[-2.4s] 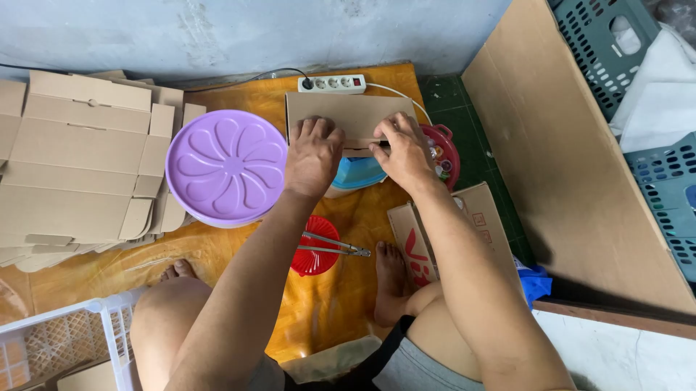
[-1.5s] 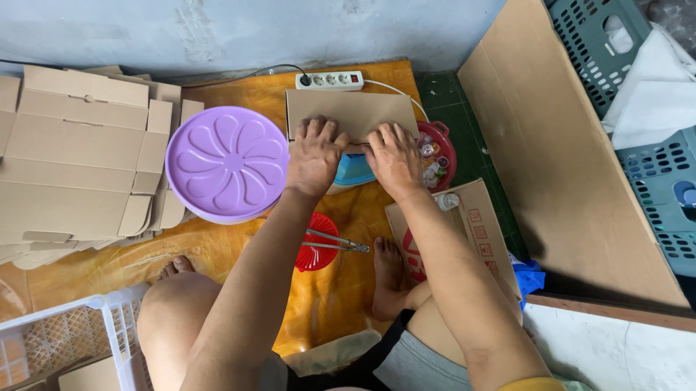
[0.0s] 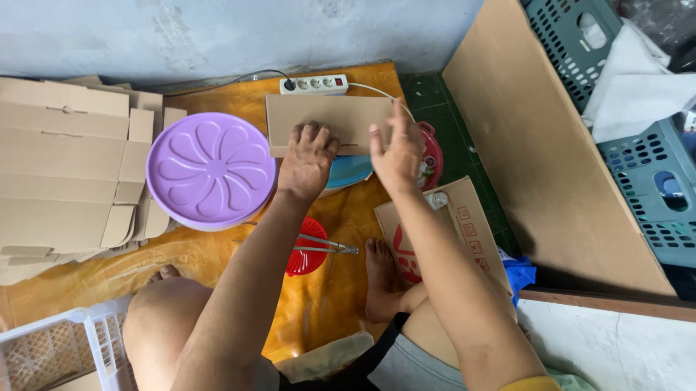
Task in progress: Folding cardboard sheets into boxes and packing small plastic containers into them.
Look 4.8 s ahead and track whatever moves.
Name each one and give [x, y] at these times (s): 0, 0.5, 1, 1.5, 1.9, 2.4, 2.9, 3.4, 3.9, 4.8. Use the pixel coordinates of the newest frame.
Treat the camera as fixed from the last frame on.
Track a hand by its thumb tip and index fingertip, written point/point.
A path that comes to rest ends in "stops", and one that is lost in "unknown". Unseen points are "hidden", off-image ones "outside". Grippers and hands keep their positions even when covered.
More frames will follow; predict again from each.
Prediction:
closed brown cardboard box: [329, 123] [334, 124] [330, 73] [260, 94] [286, 150] [272, 151] [271, 146] [274, 147] [272, 140] [152, 146]
left hand: [327, 152]/[336, 142] [327, 152]/[338, 143] [303, 109]/[264, 97] [232, 92]/[221, 100] [252, 137]/[246, 130] [258, 150]/[236, 144] [255, 151]/[243, 144] [259, 149]/[251, 147] [253, 148]/[251, 151] [73, 158]/[135, 133]
right hand: [375, 129]/[400, 99] [378, 125]/[386, 135] [383, 93]/[383, 107] [335, 125]/[332, 132] [295, 173]/[306, 142] [268, 176]/[287, 148] [268, 180]/[289, 153] [281, 176]/[297, 149] [289, 171]/[300, 141] [286, 139]/[229, 100]

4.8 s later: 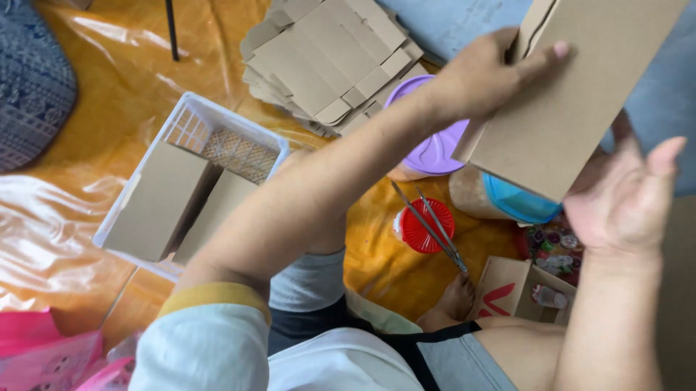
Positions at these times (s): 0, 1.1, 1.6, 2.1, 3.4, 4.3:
closed brown cardboard box: [571, 81] [177, 209] [183, 222] [193, 216] [205, 208] [243, 192]
left hand: [561, 52]/[536, 66] [191, 223]/[200, 218] [192, 224]/[209, 222] [200, 219]/[216, 220] [217, 196]/[189, 189] [317, 99]/[293, 113]
right hand: [682, 147]/[602, 93] [456, 168]/[446, 151] [447, 173]/[438, 159] [441, 178]/[432, 164] [452, 184]/[446, 171] [403, 224]/[405, 209]

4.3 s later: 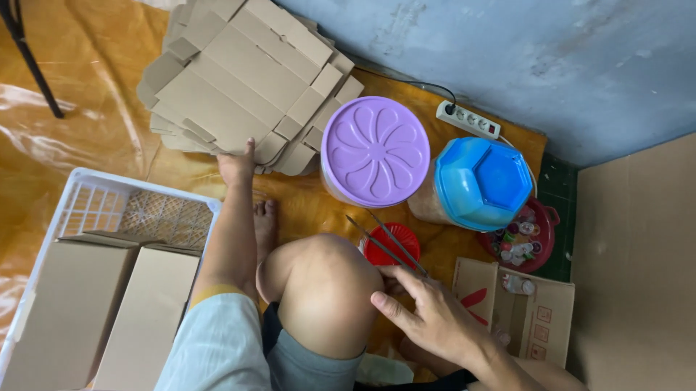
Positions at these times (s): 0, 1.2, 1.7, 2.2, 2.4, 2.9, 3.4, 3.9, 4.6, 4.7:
foldable die-cut cardboard box sheet: [241, 78] [193, 38] [402, 146] [600, 247] [665, 325] [630, 354] [585, 347] [625, 374] outside outside
feather duster with blue handle: hidden hidden hidden outside outside outside [618, 377] outside outside outside
left hand: [252, 139]/[228, 159] [186, 87]/[180, 96] unknown
right hand: [378, 300]/[375, 274] [429, 280]/[414, 276] outside outside outside outside outside outside outside outside

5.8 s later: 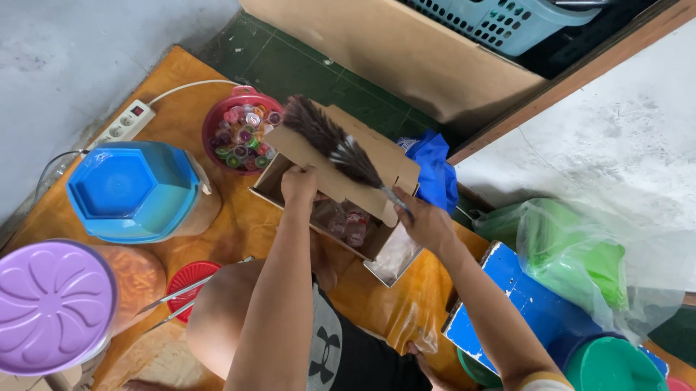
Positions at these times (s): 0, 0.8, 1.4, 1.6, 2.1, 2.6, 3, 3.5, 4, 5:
foldable die-cut cardboard box sheet: [346, 161] [329, 133] [282, 106] [134, 131] [39, 193] [46, 211] outside outside outside outside
feather duster with blue handle: [344, 152] [452, 178] [446, 229] [423, 286] hidden hidden hidden hidden hidden hidden
left hand: [319, 166]/[317, 170] [304, 134]/[307, 137] [239, 103]/[248, 97] [84, 111]/[103, 107] [94, 387]/[66, 346] outside outside outside outside outside
right hand: [399, 211]/[395, 192] [446, 238]/[450, 237] [418, 247]/[434, 239] [412, 189]/[405, 171] [226, 115]/[217, 106] [162, 137]/[140, 120] [108, 194]/[102, 169] [3, 176]/[69, 154] [8, 161]/[30, 153] [50, 172]/[49, 170]

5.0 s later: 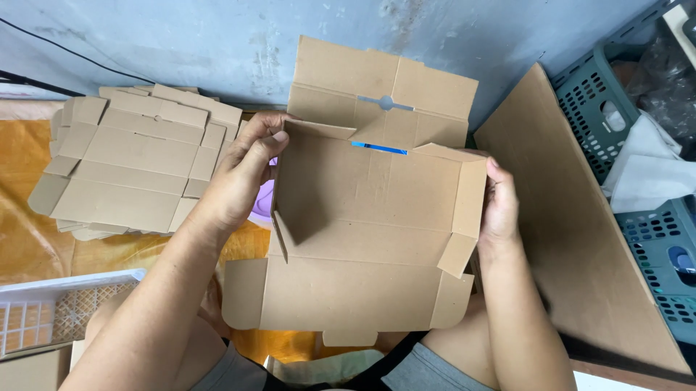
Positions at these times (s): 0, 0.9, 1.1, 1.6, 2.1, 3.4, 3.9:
foldable die-cut cardboard box sheet: [368, 198] [366, 208] [362, 209] [363, 217] [361, 223] [353, 235] [350, 258]
left hand: [281, 136]/[298, 127] [284, 127]/[280, 119] [282, 126]/[286, 109] [282, 118]/[287, 112] [289, 122]/[293, 116] [300, 170]/[301, 149] [324, 189]/[334, 183]
right hand: [497, 158]/[476, 149] [491, 161]/[479, 157] [487, 157]/[483, 143] [488, 157]/[477, 149] [515, 160]/[492, 143] [434, 185]/[438, 167] [403, 191]/[402, 179]

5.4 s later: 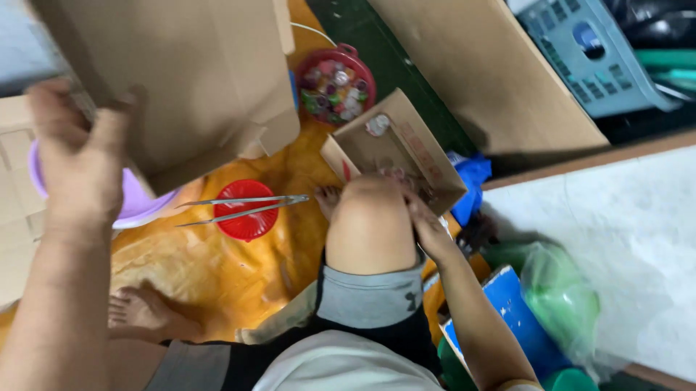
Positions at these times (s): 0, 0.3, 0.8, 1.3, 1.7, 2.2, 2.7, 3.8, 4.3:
foldable die-cut cardboard box sheet: [174, 81] [212, 75] [416, 49] [451, 85] [433, 113] [413, 88] [420, 83] [455, 48] outside
feather duster with blue handle: [470, 239] [470, 239] [454, 238] [469, 170] [498, 157] [452, 145] [530, 110] [452, 261] [470, 270]
left hand: [124, 103]/[81, 90] [129, 102]/[140, 94] [377, 58]/[396, 79] [406, 94]/[412, 113] [413, 111]/[388, 122] [408, 98]/[391, 117] [413, 125]/[392, 107] [424, 71]/[410, 76] [249, 57]/[225, 39]
right hand: [414, 202]/[396, 191] [435, 239]/[446, 239] [400, 276]/[415, 281] [444, 233]/[438, 224] [480, 200]/[474, 224] [416, 245]/[434, 224] [483, 219]/[491, 199] [426, 273]/[439, 274] [359, 175]/[363, 176]

